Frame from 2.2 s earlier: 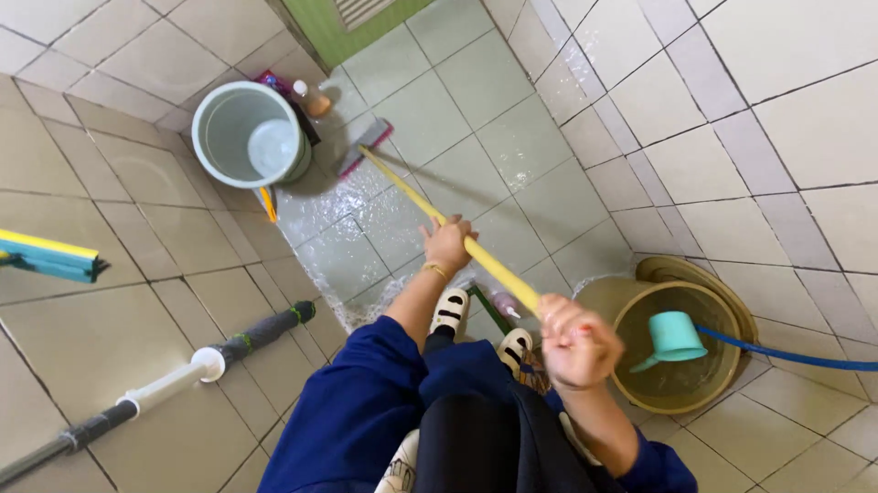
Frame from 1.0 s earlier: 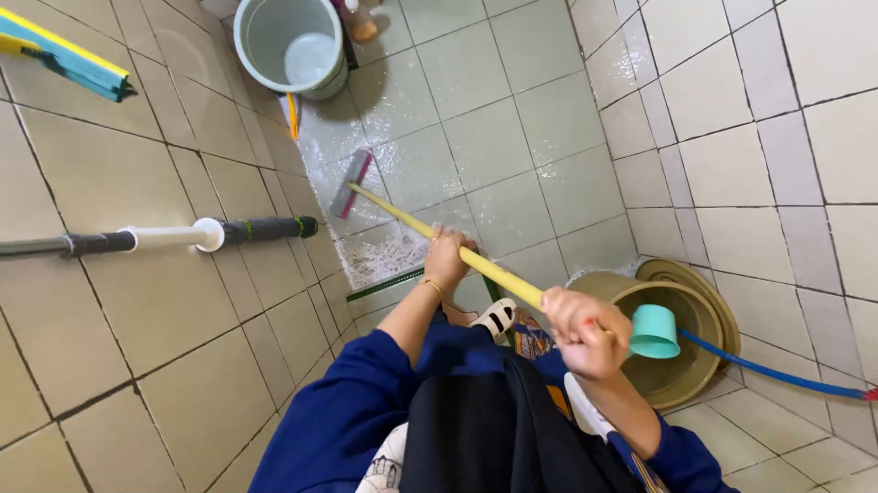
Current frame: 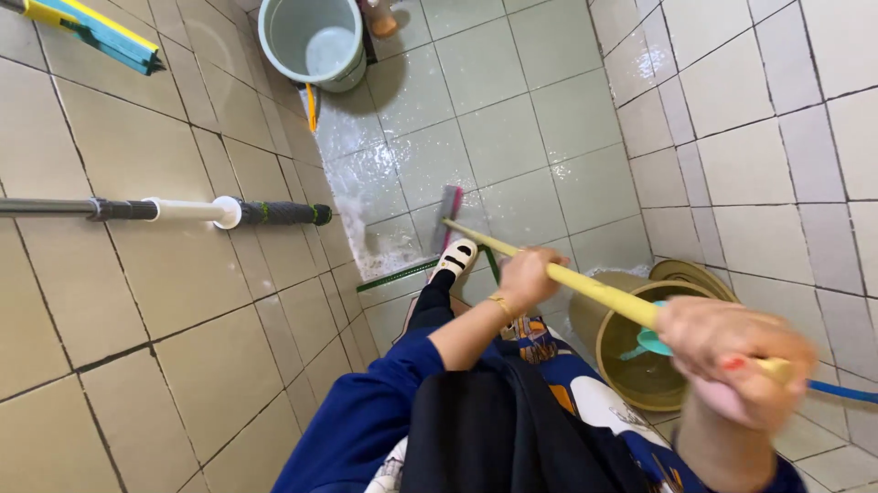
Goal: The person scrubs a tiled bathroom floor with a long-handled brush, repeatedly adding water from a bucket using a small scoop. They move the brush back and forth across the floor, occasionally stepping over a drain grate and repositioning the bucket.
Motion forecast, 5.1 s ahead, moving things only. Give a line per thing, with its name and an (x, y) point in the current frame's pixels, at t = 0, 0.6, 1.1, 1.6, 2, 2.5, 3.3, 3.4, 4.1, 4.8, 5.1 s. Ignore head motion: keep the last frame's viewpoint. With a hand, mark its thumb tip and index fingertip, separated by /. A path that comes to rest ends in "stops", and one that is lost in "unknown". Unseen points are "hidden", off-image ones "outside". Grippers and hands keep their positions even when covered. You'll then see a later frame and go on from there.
long yellow-handled floor brush: (508, 251) (490, 256) (464, 244) (474, 234) (529, 237) (465, 206) (475, 196) (463, 184) (517, 152) (560, 132) (578, 145)
left hand: (562, 263)/(553, 273) (536, 266)/(527, 277) (510, 272)/(513, 265) (522, 255)/(514, 259) (568, 275)/(568, 273) (498, 241)/(495, 242) (519, 250)/(524, 244) (504, 239)/(512, 232) (528, 214)/(528, 216) (546, 206)/(544, 193) (568, 199)/(555, 195)
right hand: (719, 364)/(722, 385) (674, 369)/(682, 391) (649, 344)/(651, 371) (648, 347)/(645, 370) (747, 388)/(738, 406) (606, 305)/(601, 337) (627, 322)/(619, 341) (604, 305)/(600, 319) (624, 293)/(614, 306) (621, 260)/(622, 262) (650, 304)/(637, 283)

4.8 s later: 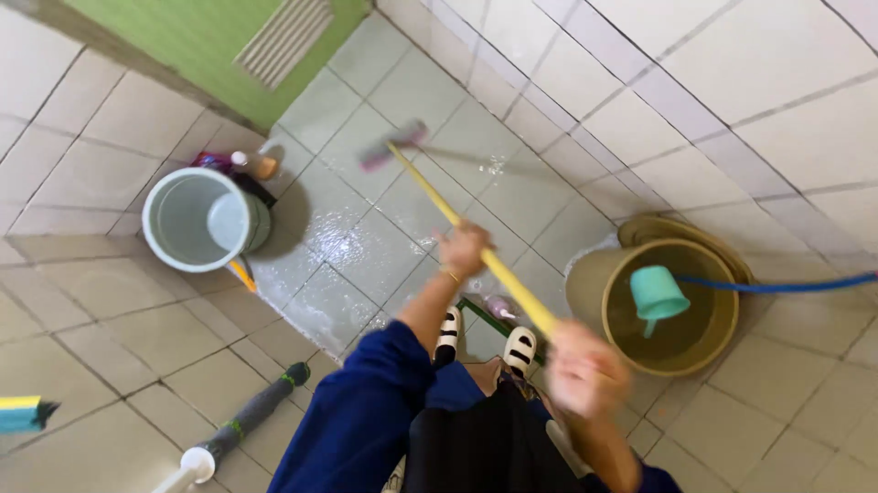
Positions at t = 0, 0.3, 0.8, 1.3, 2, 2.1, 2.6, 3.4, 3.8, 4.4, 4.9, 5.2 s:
long yellow-handled floor brush: (454, 219) (478, 221) (489, 235) (477, 228) (484, 225) (487, 223) (472, 254) (405, 274) (398, 280) (401, 286) (401, 294) (415, 291)
turquoise plastic water scoop: (658, 294) (658, 294) (658, 294) (658, 294) (654, 303) (639, 304) (639, 311) (489, 275) (492, 279) (473, 205) (585, 178) (687, 222)
left hand: (492, 263)/(483, 252) (507, 248)/(494, 249) (520, 255)/(508, 258) (497, 238)/(492, 246) (500, 228)/(495, 238) (503, 230)/(498, 241) (502, 267)/(492, 272) (458, 256)/(446, 262) (445, 257)/(438, 266) (449, 266)/(440, 273) (455, 284)/(438, 292) (466, 287)/(451, 295)
right hand: (568, 353)/(567, 365) (621, 377)/(601, 348) (609, 363)/(610, 363) (638, 340)/(648, 351) (615, 335)/(637, 334) (609, 333)/(624, 334) (620, 344)/(623, 360) (523, 290)/(529, 295) (515, 285)/(519, 292) (481, 247)/(484, 231) (586, 241)/(597, 224) (668, 282)/(674, 272)

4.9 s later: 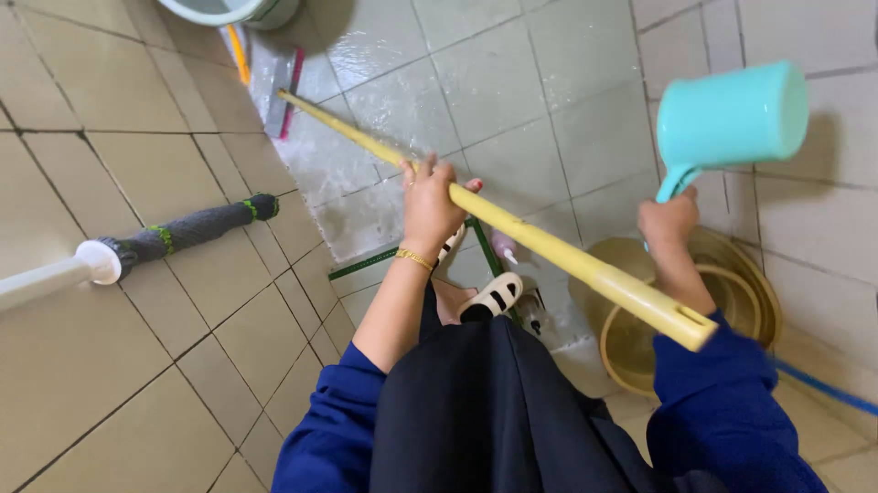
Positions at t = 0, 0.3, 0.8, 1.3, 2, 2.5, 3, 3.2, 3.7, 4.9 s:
long yellow-handled floor brush: (405, 163) (425, 169) (497, 199) (486, 197) (472, 195) (461, 200) (513, 239) (491, 235) (490, 257) (412, 261)
turquoise plastic water scoop: (730, 119) (816, 238) outside outside (731, 316) (677, 305) (656, 289) stops
left hand: (484, 184)/(455, 185) (494, 195)/(469, 196) (537, 204)/(515, 209) (521, 211)/(502, 211) (515, 212)/(492, 212) (506, 216)/(485, 216) (534, 238)/(515, 234) (511, 237)/(498, 233) (518, 260)/(512, 259) (495, 229)/(480, 237)
right hand: (656, 207)/(682, 192) (725, 298)/(737, 290) (818, 369)/(844, 360) (836, 389)/(860, 373) (667, 361)/(672, 356) (669, 312)/(674, 321) (833, 490)/(721, 400) (736, 446)/(689, 441) outside (698, 469)/outside

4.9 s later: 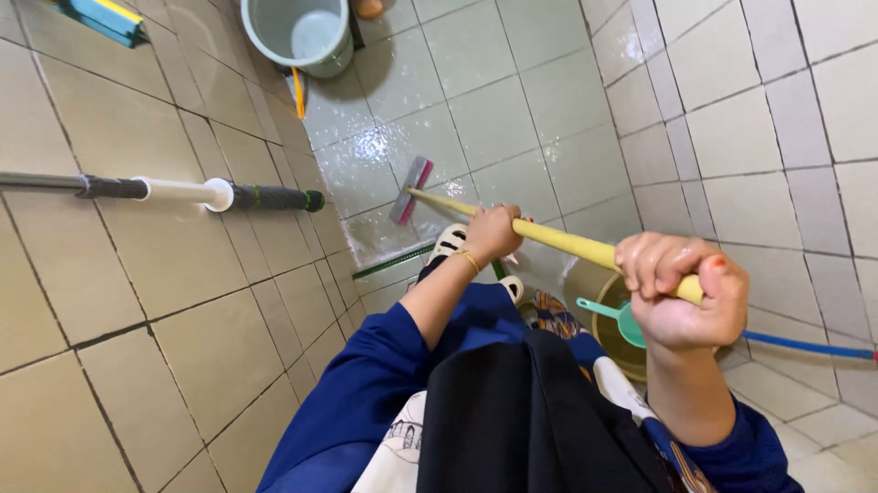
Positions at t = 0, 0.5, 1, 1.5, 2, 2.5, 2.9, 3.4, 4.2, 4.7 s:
long yellow-handled floor brush: (477, 212) (479, 207) (468, 222) (513, 223) (482, 167) (462, 114) (500, 114) (521, 127) (510, 119) (510, 107)
left hand: (527, 220)/(514, 229) (522, 220)/(509, 227) (505, 238)/(498, 242) (553, 247)/(537, 250) (517, 201)/(507, 197) (503, 162)/(492, 163) (545, 178)/(533, 180) (555, 172)/(541, 178) (530, 176)/(516, 180) (536, 157)/(522, 165)
right hand: (696, 263)/(667, 294) (689, 285)/(648, 308) (660, 339)/(604, 343) (716, 377)/(675, 386) (623, 284)/(602, 300) (579, 219)/(549, 245) (673, 165)/(630, 212) (701, 198)/(646, 236) (647, 198)/(596, 241) (666, 148)/(628, 201)

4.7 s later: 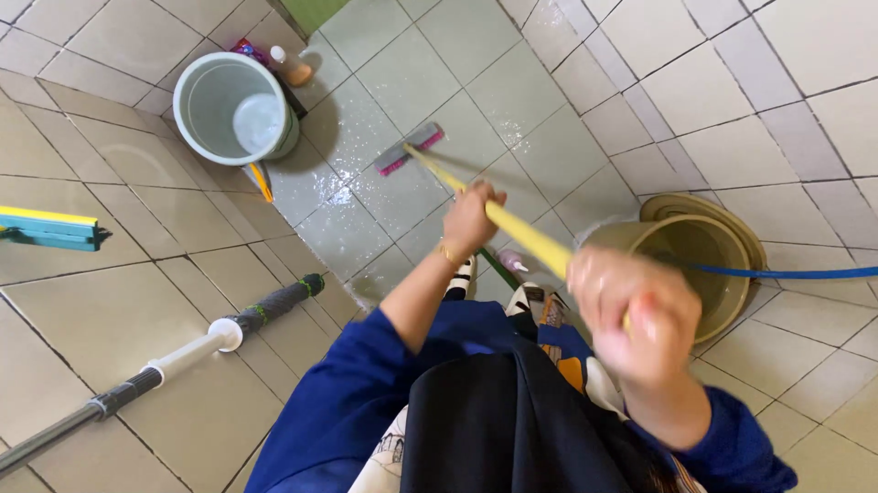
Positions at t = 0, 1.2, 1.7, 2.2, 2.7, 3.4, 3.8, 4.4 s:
long yellow-handled floor brush: (462, 190) (376, 217) (321, 244) (344, 295) (408, 335) (482, 288) (453, 231) (479, 228)
left hand: (501, 198)/(489, 207) (430, 206)/(423, 216) (383, 218)/(381, 229) (402, 255)/(404, 268) (447, 279)/(447, 293) (511, 263)/(501, 270) (488, 231)/(475, 217) (521, 215)/(501, 231)
right hand: (634, 292)/(612, 329) (494, 334)/(498, 351) (420, 340)/(440, 349) (446, 403)/(471, 404) (535, 456)/(564, 449) (660, 473)/(657, 477) (601, 344)/(580, 358) (600, 324)/(579, 336)

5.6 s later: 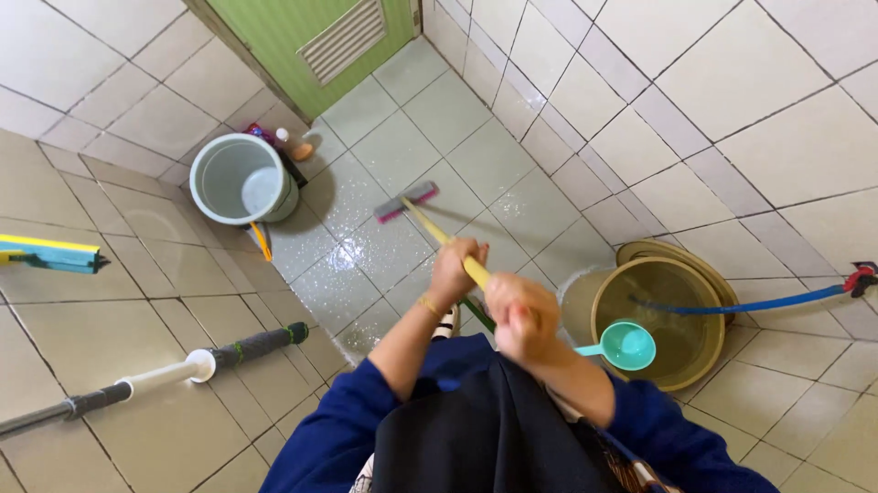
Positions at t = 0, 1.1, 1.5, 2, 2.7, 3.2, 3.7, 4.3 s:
long yellow-handled floor brush: (447, 244) (472, 262) (472, 226) (475, 245) (471, 221) (490, 240) (493, 266) (496, 263)
left hand: (485, 250)/(472, 263) (510, 281)/(493, 287) (507, 243)/(492, 247) (505, 263)/(491, 271) (499, 246)/(486, 248) (519, 260)/(504, 265) (523, 290)/(505, 294) (527, 289)/(512, 291)
right hand: (515, 302)/(503, 327) (541, 339)/(524, 360) (544, 286)/(530, 311) (543, 318)/(525, 337) (526, 292)/(514, 315) (563, 311)/(541, 328) (580, 353)/(553, 368) (576, 338)/(564, 360)

